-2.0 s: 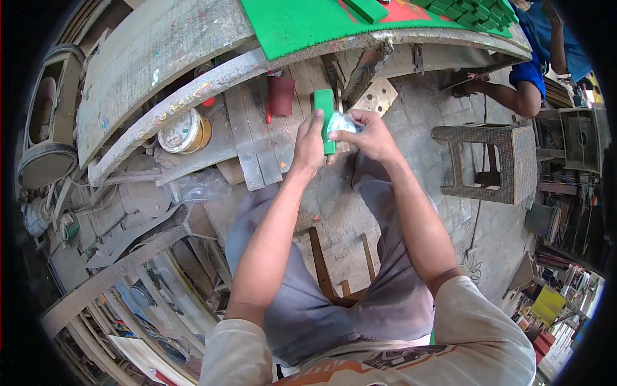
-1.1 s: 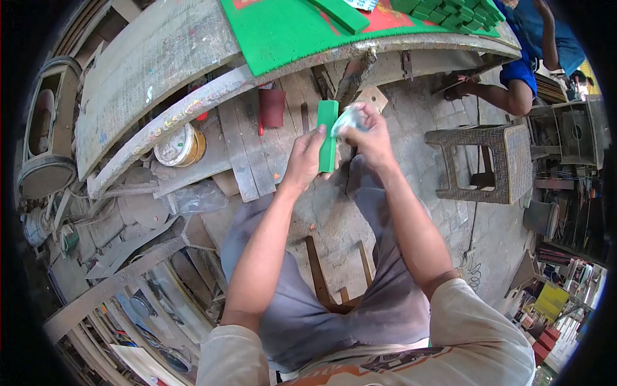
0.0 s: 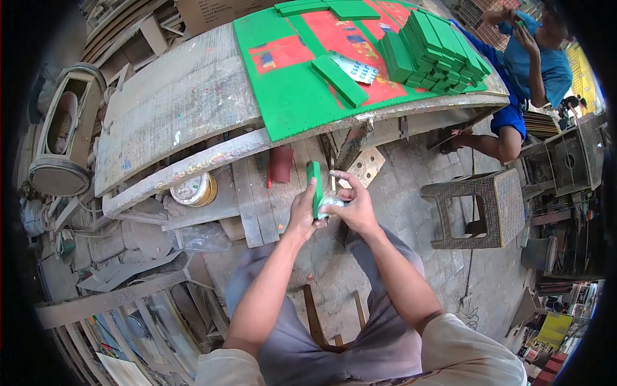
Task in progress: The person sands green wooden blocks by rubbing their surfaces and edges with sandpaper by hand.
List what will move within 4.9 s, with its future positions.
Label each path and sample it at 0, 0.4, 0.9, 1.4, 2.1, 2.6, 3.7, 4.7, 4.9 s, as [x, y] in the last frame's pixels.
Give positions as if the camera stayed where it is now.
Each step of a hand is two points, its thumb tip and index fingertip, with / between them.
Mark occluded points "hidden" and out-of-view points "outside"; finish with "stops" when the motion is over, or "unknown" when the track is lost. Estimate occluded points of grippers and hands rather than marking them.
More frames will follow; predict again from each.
green wooden block: [314, 189] [335, 205] [394, 127] [416, 96] [400, 37] [409, 45] hidden hidden hidden
green wooden block: [339, 80] [339, 80] [339, 80] [339, 80] [339, 80] [339, 80] [348, 193] [342, 206] [340, 204]
folded piece of sandpaper: [331, 202] [362, 183] [372, 186] [372, 186] [375, 187] [371, 198] [381, 171] [351, 177] [350, 181]
left hand: [308, 177]/[323, 194] [323, 192]/[346, 210] [385, 93]/[415, 124] [405, 57]/[432, 94] [408, 10]/[395, 34] [380, 104]/[347, 35] [344, 208]/[340, 167] [340, 229]/[331, 172] [345, 224]/[326, 170]
right hand: [321, 212]/[331, 176] [348, 187]/[367, 168] [370, 186]/[377, 186] [371, 189]/[373, 190] [373, 190]/[372, 192] [367, 209]/[365, 198] [381, 168]/[379, 182] [344, 178]/[346, 192] [341, 181]/[341, 195]

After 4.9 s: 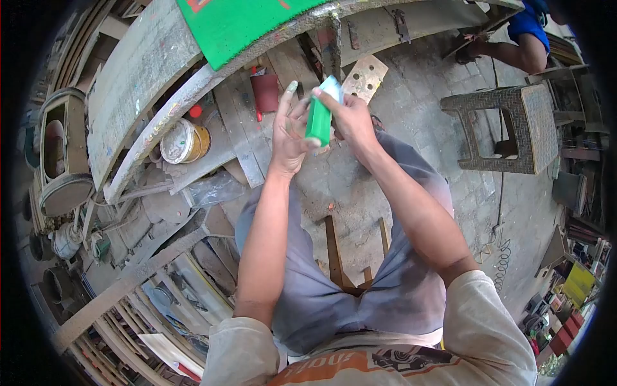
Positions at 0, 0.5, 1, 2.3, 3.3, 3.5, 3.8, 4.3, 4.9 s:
green wooden block: [319, 121] [315, 114] [308, 109] [312, 112] [312, 111] [312, 115] [309, 107] stops
folded piece of sandpaper: [331, 91] [328, 94] [325, 96] [327, 96] [342, 88] [336, 89] [342, 91] [330, 110] [342, 101]
left hand: [322, 144]/[297, 84] [315, 139]/[292, 83] [319, 136]/[294, 81] [323, 136]/[299, 84] [322, 145]/[302, 78] [320, 143]/[302, 79] [314, 137]/[303, 78] [319, 136]/[297, 78] [294, 104]/[317, 97]
right hand: [317, 92]/[325, 110] [318, 97]/[327, 109] [318, 102]/[328, 115] [316, 103]/[323, 110] [334, 93]/[341, 98] [325, 100]/[330, 103] [330, 101]/[334, 99] [318, 122]/[322, 119] [318, 123]/[322, 103]

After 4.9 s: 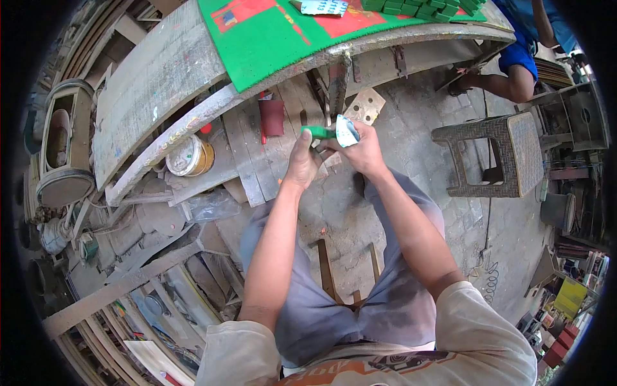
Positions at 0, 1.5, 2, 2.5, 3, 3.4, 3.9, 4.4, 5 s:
green wooden block: [319, 132] [331, 141] [319, 133] [323, 156] [290, 144] [319, 139] [333, 149] [308, 132] [292, 130]
folded piece of sandpaper: [346, 131] [340, 122] [350, 119] [335, 124] [313, 163] [326, 143] [354, 113] [322, 139] [321, 144]
left hand: [305, 131]/[323, 126] [341, 145]/[340, 151] [328, 137]/[327, 139] [309, 125]/[336, 146] [267, 131]/[295, 130] [295, 125]/[325, 126] [311, 127]/[344, 130] [297, 121]/[313, 111] [277, 123]/[295, 110]
right hand: [324, 150]/[329, 132] [332, 125]/[342, 135] [343, 120]/[350, 130] [328, 128]/[346, 137] [312, 185]/[318, 171] [317, 151]/[332, 146] [353, 112]/[354, 125] [313, 145]/[322, 149] [311, 151]/[331, 150]

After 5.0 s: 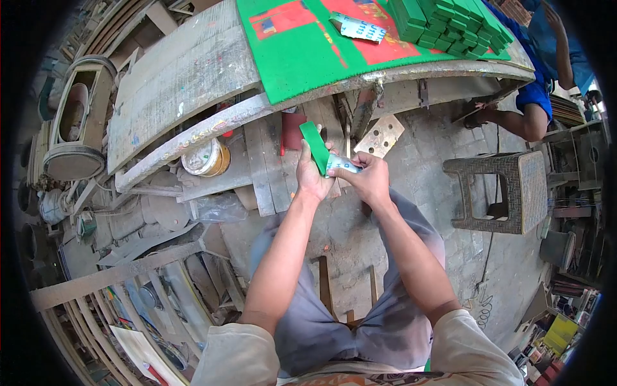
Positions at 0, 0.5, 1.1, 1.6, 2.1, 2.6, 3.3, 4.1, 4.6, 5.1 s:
green wooden block: [315, 148] [350, 164] [353, 172] [331, 154] [357, 172] [333, 156] [353, 165] [351, 163] [354, 168] [322, 149]
folded piece of sandpaper: [342, 166] [365, 154] [400, 137] [354, 166] [396, 140] [349, 169] [363, 165] [394, 138] [376, 153] [345, 193]
left hand: [302, 139]/[320, 128] [343, 149]/[359, 160] [353, 159]/[364, 168] [323, 141]/[333, 134] [352, 158]/[363, 146] [324, 144]/[337, 142] [344, 151]/[361, 158] [350, 152]/[356, 149] [345, 150]/[360, 162] [308, 139]/[329, 135]
right hand: [332, 171]/[351, 173] [355, 156]/[370, 161] [387, 138]/[394, 150] [342, 177]/[351, 172] [386, 137]/[391, 147] [339, 178]/[349, 174] [352, 171]/[366, 168] [387, 137]/[386, 143] [365, 155]/[379, 160] [338, 196]/[355, 186]

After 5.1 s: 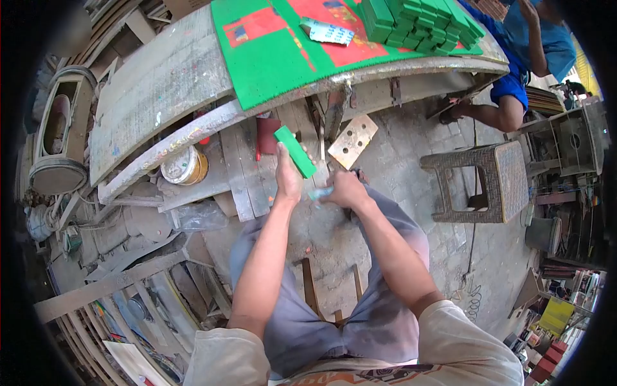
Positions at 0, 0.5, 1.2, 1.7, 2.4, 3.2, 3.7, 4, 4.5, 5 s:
green wooden block: [295, 152] [324, 168] [294, 156] [325, 170] [300, 155] [324, 167] [322, 185] [314, 176] [297, 170] [323, 180]
folded piece of sandpaper: [321, 193] [332, 163] [324, 179] [340, 157] [327, 188] [343, 145] [335, 152] [324, 163] [318, 178] [337, 157]
left hand: [281, 143]/[301, 137] [296, 144]/[335, 153] [275, 143]/[300, 140] [317, 151]/[333, 153] [288, 141]/[302, 134] [327, 157]/[334, 166] [320, 156]/[328, 166] [303, 146]/[318, 160] [294, 154]/[306, 165] [324, 152]/[331, 162]
right hand: [314, 196]/[330, 186] [320, 172]/[332, 173] [320, 180]/[329, 177] [329, 163]/[346, 167] [321, 196]/[335, 187] [336, 146]/[338, 155] [329, 152]/[335, 161] [316, 167]/[327, 172] [309, 190]/[328, 179] [328, 165]/[345, 165]

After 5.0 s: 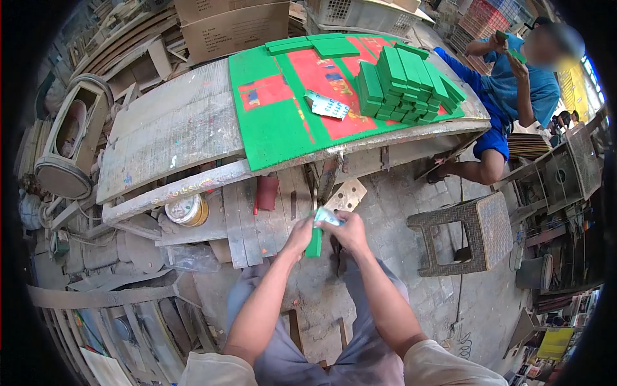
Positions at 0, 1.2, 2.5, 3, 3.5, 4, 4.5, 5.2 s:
green wooden block: [314, 237] [307, 214] [294, 211] [316, 234] [301, 221] [315, 228] [317, 219] [312, 234]
folded piece of sandpaper: [328, 217] [336, 210] [326, 216] [342, 206] [352, 204] [335, 207] stops
left hand: [317, 212]/[323, 221] [300, 204]/[300, 203] [286, 200]/[288, 199] [320, 216]/[318, 208] [292, 203]/[302, 197] [327, 226]/[318, 211] [328, 223]/[317, 210] [315, 212]/[324, 218]
right hand: [320, 224]/[334, 225] [328, 212]/[342, 219] [317, 218]/[334, 224] [332, 207]/[342, 215] [345, 203]/[350, 214] [327, 209]/[334, 218] stops

